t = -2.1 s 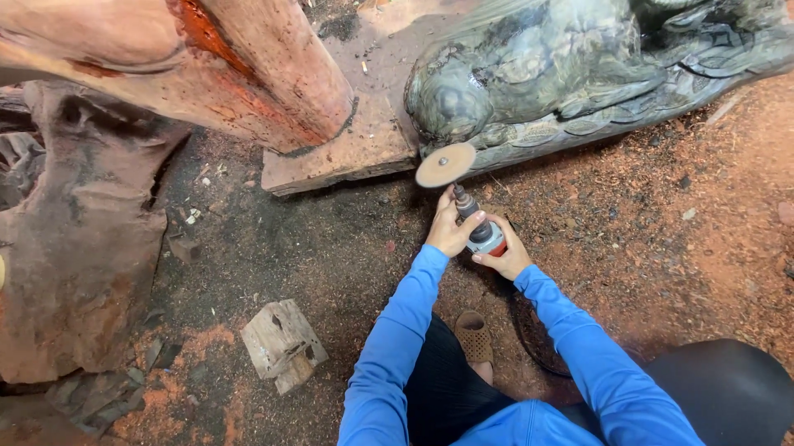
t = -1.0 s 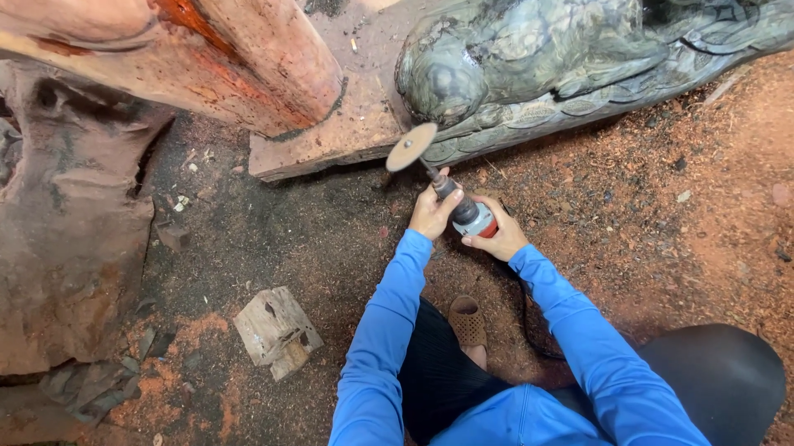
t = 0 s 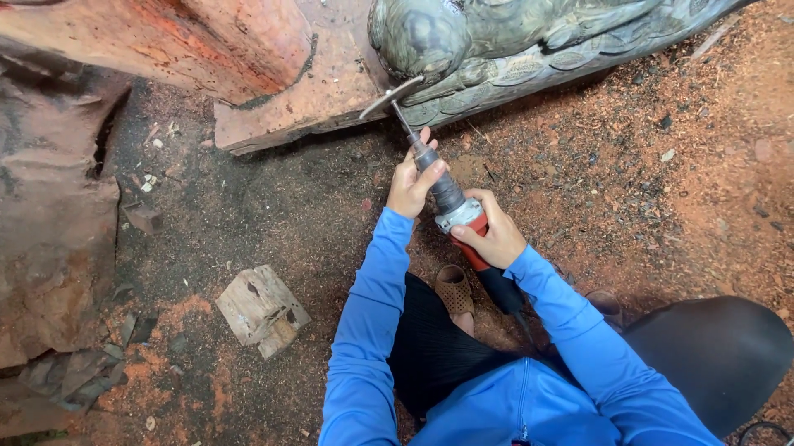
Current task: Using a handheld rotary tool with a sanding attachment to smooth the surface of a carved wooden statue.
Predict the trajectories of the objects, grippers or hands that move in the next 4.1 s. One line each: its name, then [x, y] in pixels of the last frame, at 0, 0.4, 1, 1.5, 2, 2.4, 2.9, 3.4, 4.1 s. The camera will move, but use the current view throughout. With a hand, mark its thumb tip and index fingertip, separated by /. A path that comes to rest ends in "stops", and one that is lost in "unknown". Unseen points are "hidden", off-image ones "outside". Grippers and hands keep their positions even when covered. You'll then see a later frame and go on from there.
red and black rotary tool with sanding disc: [458, 214] [461, 214] [464, 213] [469, 213] [469, 212] [477, 209] [488, 204] [481, 206] [476, 203]
left hand: [444, 164]/[450, 167] [448, 164]/[452, 167] [454, 159]/[456, 164] [462, 161]/[459, 162] [463, 161]/[462, 157] [473, 158]/[472, 154] [488, 148]/[486, 144] [474, 150]/[477, 148] [456, 146]/[467, 143]
right hand: [449, 229]/[465, 194] [452, 228]/[466, 194] [456, 226]/[470, 192] [459, 223]/[472, 193] [460, 223]/[473, 191] [469, 221]/[481, 188] [479, 213]/[490, 182] [473, 219]/[487, 182] [472, 230]/[484, 176]

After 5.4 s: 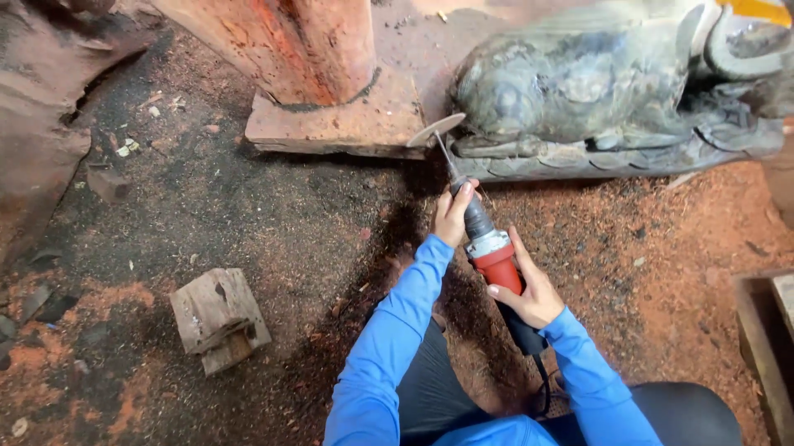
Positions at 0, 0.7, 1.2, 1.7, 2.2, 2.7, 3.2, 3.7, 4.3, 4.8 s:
red and black rotary tool with sanding disc: [488, 244] [486, 256] [485, 256] [473, 247] [477, 255] [473, 242] [474, 236] [478, 232] [512, 236] [518, 226]
left hand: [472, 186]/[480, 183] [479, 200]/[485, 190] [476, 199]/[483, 188] [453, 184]/[470, 176] [467, 196]/[478, 186] [456, 187]/[469, 180] [451, 178]/[469, 176] [450, 173]/[472, 177] [522, 167]/[528, 172] [559, 160]/[539, 165]
right hand: [487, 292]/[510, 229] [482, 304]/[514, 244] [481, 301]/[511, 240] [480, 329]/[509, 251] [476, 331]/[508, 271] [480, 320]/[504, 254] [484, 315]/[506, 248] [491, 312]/[511, 243] [486, 320]/[535, 255] [471, 308]/[533, 248]

